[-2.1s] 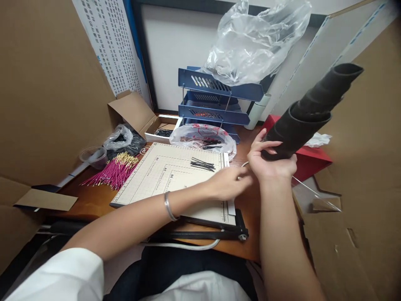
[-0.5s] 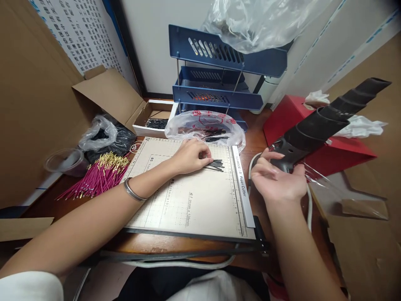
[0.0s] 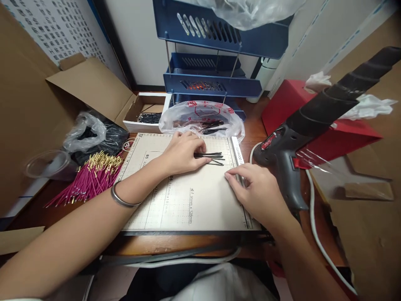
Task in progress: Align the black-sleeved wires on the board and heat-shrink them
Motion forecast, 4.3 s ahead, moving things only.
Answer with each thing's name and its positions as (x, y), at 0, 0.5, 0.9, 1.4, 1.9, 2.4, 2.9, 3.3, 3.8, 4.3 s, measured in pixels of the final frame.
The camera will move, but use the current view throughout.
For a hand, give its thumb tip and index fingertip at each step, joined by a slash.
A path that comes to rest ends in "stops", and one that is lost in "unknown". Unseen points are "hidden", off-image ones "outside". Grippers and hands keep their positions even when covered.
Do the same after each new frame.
bundle of black-sleeved wires: (210, 157) (219, 170) (218, 171) (218, 168) (218, 166) (220, 172) (214, 164) (215, 163) (206, 168) hidden
left hand: (210, 161)/(202, 156) (218, 169)/(211, 176) (216, 168)/(211, 171) (215, 167)/(213, 170) (216, 167)/(213, 169) (226, 183)/(217, 171) (207, 164)/(206, 165) (203, 161)/(202, 165) (190, 163)/(193, 172) (154, 117)/(138, 118)
right hand: (227, 175)/(225, 179) (223, 174)/(225, 176) (223, 172)/(224, 176) (223, 173)/(223, 173) (223, 174)/(214, 183) (242, 182)/(242, 176) (263, 206)/(265, 188) (264, 224)/(268, 198) (262, 224)/(266, 200) (267, 222)/(264, 201)

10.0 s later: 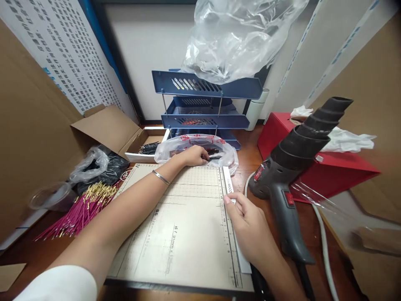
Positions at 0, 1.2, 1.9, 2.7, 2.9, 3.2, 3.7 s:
small bunch of black-sleeved wires: hidden (211, 157) (208, 182) (212, 188) (208, 191) stops
left hand: (205, 163)/(209, 163) (206, 154)/(208, 157) (199, 180)/(200, 184) (211, 189)/(209, 189) (213, 198)/(210, 190) (212, 200)/(208, 191) (213, 195)/(208, 191)
right hand: (224, 197)/(223, 209) (252, 226)/(250, 231) (248, 225)/(246, 233) (227, 166)/(225, 162) (224, 161)/(222, 157) (213, 155)/(208, 153) (208, 155)/(205, 156)

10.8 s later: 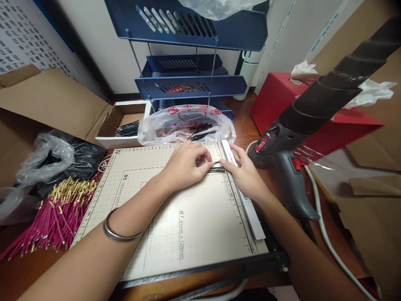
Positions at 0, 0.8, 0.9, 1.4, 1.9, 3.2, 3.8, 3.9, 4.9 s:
left hand: (212, 163)/(210, 165) (213, 165)/(211, 165) (213, 166)/(211, 164) (213, 165)/(211, 165) (214, 165)/(211, 166) (220, 172)/(217, 173) (216, 167)/(214, 170) (215, 167)/(213, 170) (217, 171)/(214, 171)
right hand: (219, 159)/(225, 144) (221, 164)/(225, 144) (222, 162)/(226, 144) (221, 165)/(225, 144) (221, 162)/(223, 142) (226, 165)/(223, 143) (221, 168)/(222, 142) (221, 168)/(221, 142) (228, 174)/(216, 144)

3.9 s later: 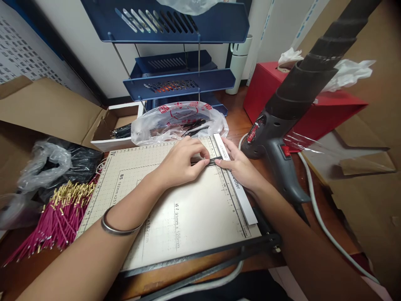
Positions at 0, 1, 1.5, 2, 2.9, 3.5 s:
right hand: (213, 161)/(214, 136) (221, 166)/(209, 138) (220, 165)/(210, 138) (216, 164)/(208, 141) (216, 154)/(213, 135) (217, 157)/(209, 142)

